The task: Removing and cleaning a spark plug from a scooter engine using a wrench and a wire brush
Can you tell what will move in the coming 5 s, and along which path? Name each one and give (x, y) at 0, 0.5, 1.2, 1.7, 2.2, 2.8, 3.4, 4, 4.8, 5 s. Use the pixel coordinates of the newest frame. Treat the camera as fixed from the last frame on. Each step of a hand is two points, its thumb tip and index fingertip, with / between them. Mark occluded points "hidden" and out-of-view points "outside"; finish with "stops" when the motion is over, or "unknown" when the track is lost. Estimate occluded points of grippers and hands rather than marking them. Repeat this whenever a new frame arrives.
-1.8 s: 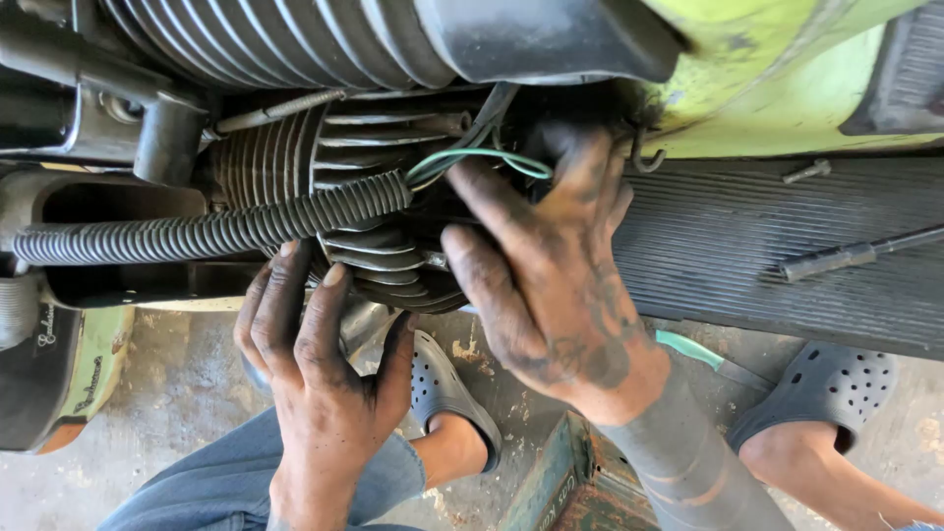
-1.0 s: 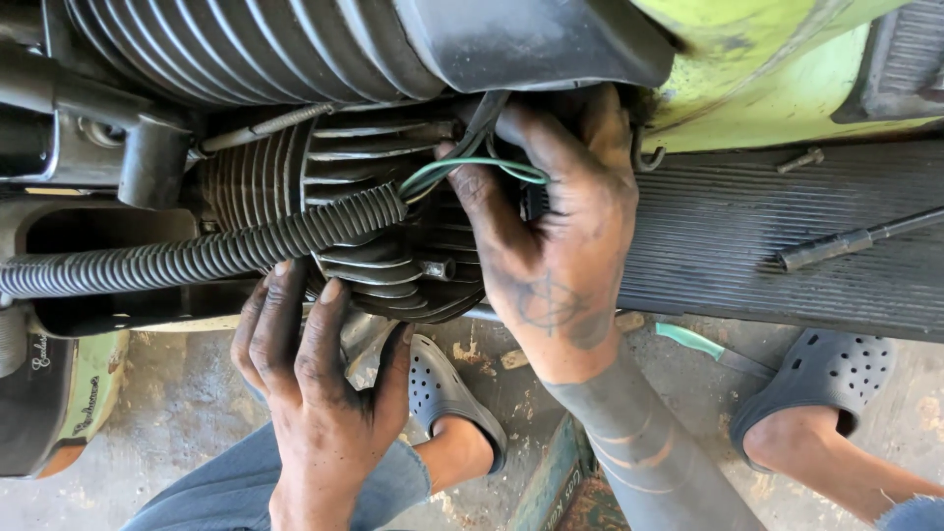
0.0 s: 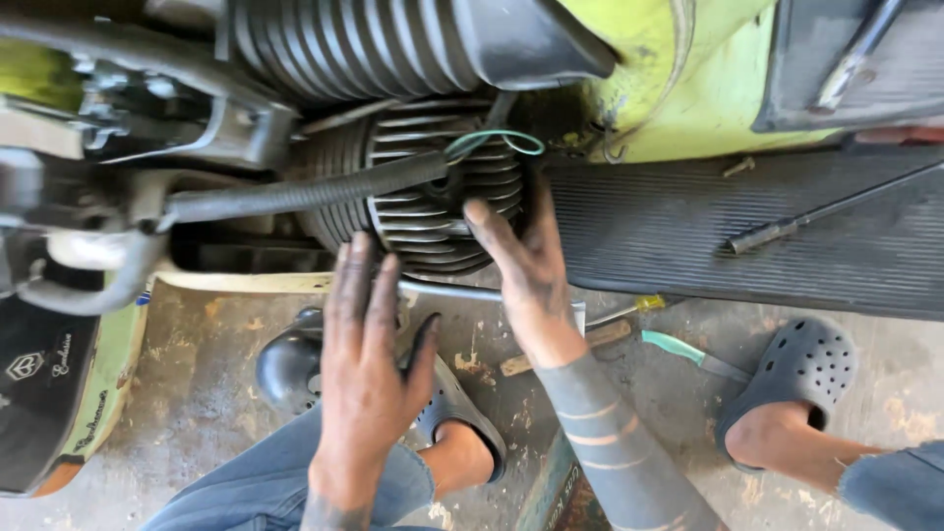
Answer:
wooden-handled wire brush: (590, 339) (590, 339) (590, 339) (590, 339) (590, 339) (590, 339) (590, 359) (519, 355) (409, 275) (464, 298)
left hand: (433, 324)/(391, 261) (446, 339)/(396, 271) (439, 334)/(401, 288) (199, 466)/(112, 430) (122, 470)/(55, 424) (211, 443)/(184, 389) (191, 414)/(184, 383) (61, 420)/(80, 390) (102, 457)/(62, 387) (93, 460)/outside
right hand: (481, 233)/(535, 177) (473, 244)/(520, 187) (508, 299)/(564, 242) (563, 453)/(583, 409) (558, 450)/(547, 427) (638, 406)/(628, 366) (610, 393)/(605, 360) (499, 450)/(484, 424) (396, 389)/(379, 360) (450, 410)/(433, 411)

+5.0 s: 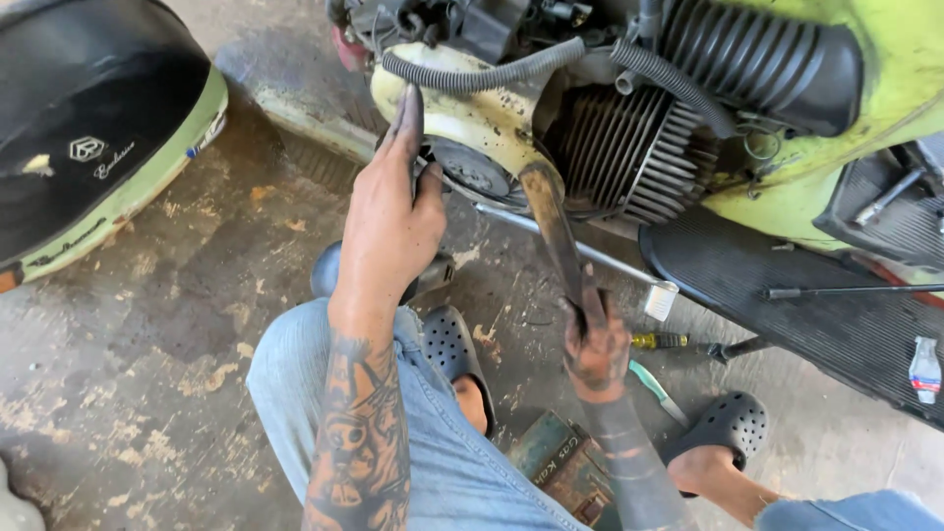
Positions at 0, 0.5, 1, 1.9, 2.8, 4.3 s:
wooden-handled wire brush: (559, 243) (537, 197) (560, 222) (535, 216) (550, 279) (542, 311)
left hand: (432, 176)/(414, 93) (433, 184)/(411, 98) (435, 178)/(410, 91) (440, 182)/(412, 89) (543, 169)/(442, 93) (481, 167)/(428, 91)
right hand: (571, 301)/(587, 284) (558, 252)/(571, 223) (581, 284)/(596, 256) (549, 273)/(565, 243) (555, 326)/(567, 313) (527, 356)/(550, 328)

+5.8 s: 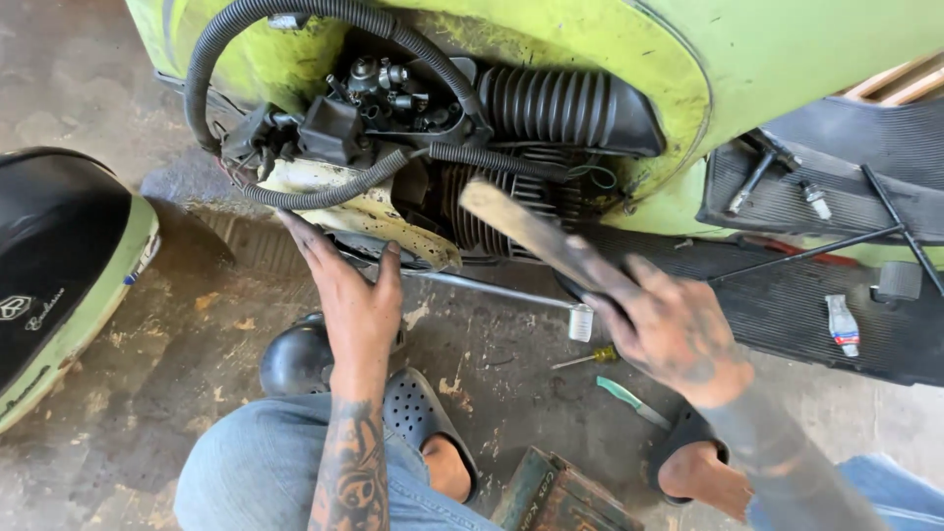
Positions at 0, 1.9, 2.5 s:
wooden-handled wire brush: (543, 240) (555, 247) (587, 278)
left hand: (402, 254)/(289, 215) (427, 316)/(457, 270) (477, 308)/(487, 234)
right hand: (588, 304)/(590, 263) (643, 268)/(580, 257) (599, 333)/(601, 298)

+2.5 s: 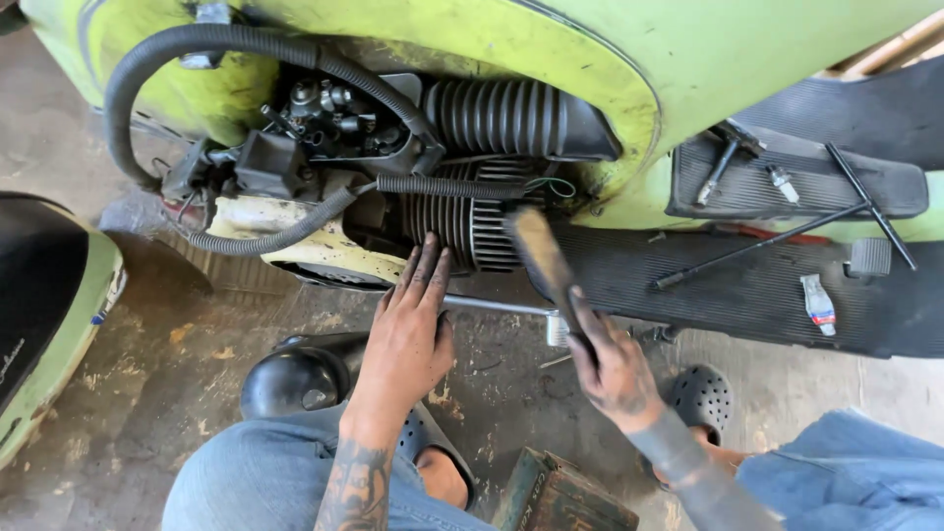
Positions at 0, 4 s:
wooden-handled wire brush: (556, 283) (576, 232)
left hand: (443, 324)/(446, 249) (479, 338)/(461, 262)
right hand: (572, 337)/(570, 302) (604, 282)/(594, 244)

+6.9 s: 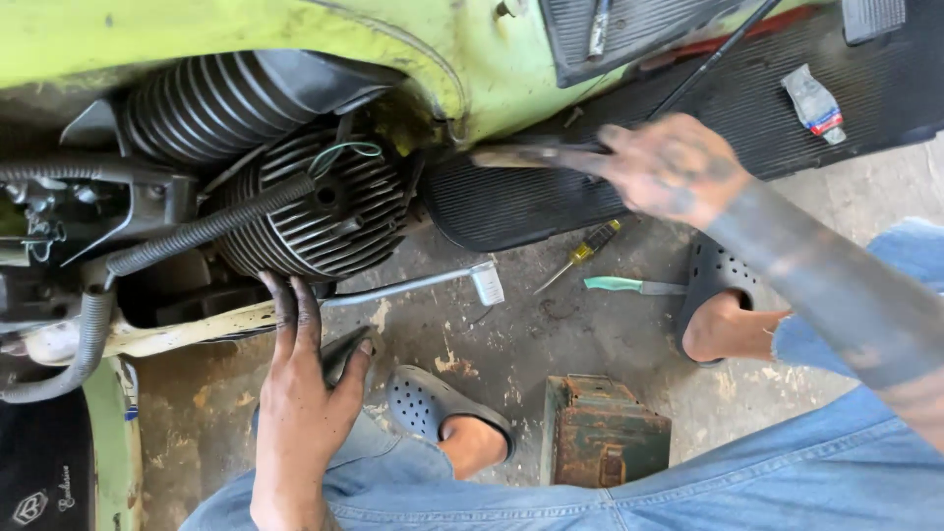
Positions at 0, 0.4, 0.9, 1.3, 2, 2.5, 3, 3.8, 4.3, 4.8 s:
wooden-handled wire brush: (558, 158) (606, 346) (491, 269) (499, 302) (447, 265) (473, 266) (438, 273) (472, 247) (429, 282) (477, 395)
left hand: (362, 354)/(296, 285) (330, 359)/(295, 296) (283, 397)/(249, 338) (279, 405)/(247, 348) (312, 394)/(286, 343) (323, 391)/(300, 338) (326, 395)/(303, 345) (312, 396)/(287, 347) (323, 384)/(302, 336) (276, 382)/(260, 351)
right hand: (641, 143)/(646, 146) (641, 376)/(636, 334) (518, 289)/(506, 272) (520, 315)/(517, 293) (447, 272)/(449, 273) (481, 291)/(483, 272) (450, 296)/(453, 290) (479, 278)/(476, 258) (433, 296)/(437, 300) (506, 387)/(503, 425)

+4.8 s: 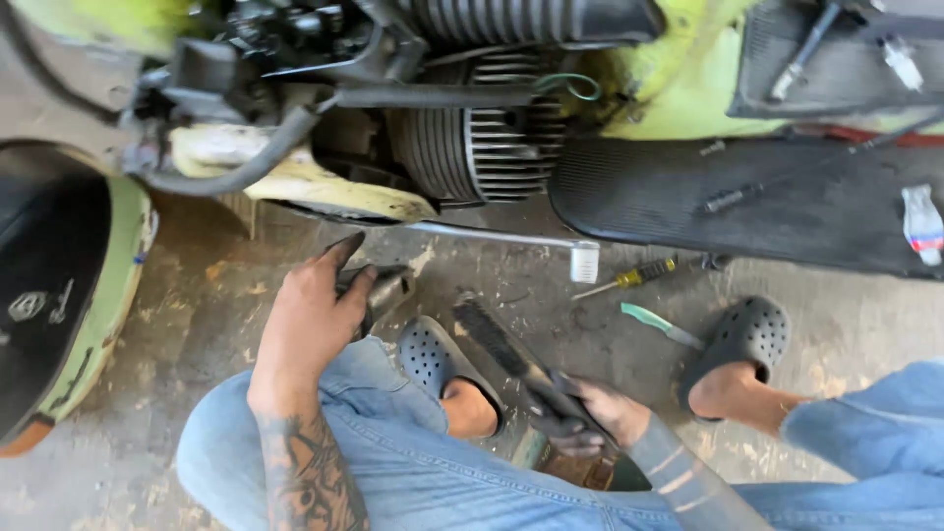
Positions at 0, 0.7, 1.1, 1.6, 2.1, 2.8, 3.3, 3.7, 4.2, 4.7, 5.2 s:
wooden-handled wire brush: (524, 369) (536, 364) (535, 364) (535, 369) (535, 363) (479, 247) (507, 242) (498, 302) (509, 292) (557, 313) (525, 215)
left hand: (367, 278)/(355, 244) (438, 318)/(439, 280) (477, 337)/(467, 293) (464, 341)/(467, 292) (456, 335)/(465, 287) (308, 272)/(312, 245) (300, 277)/(306, 252) (304, 277)/(310, 252) (311, 279)/(316, 252) (344, 274)/(340, 243) (364, 268)/(359, 242)
right hand: (555, 370)/(541, 405) (578, 374)/(545, 425) (577, 376)/(539, 419) (576, 377)/(539, 426) (578, 370)/(544, 421) (477, 301)/(480, 287) (487, 281)/(513, 255) (503, 337)/(492, 338) (502, 319)/(504, 301) (547, 344)/(536, 336) (532, 260)/(514, 285)

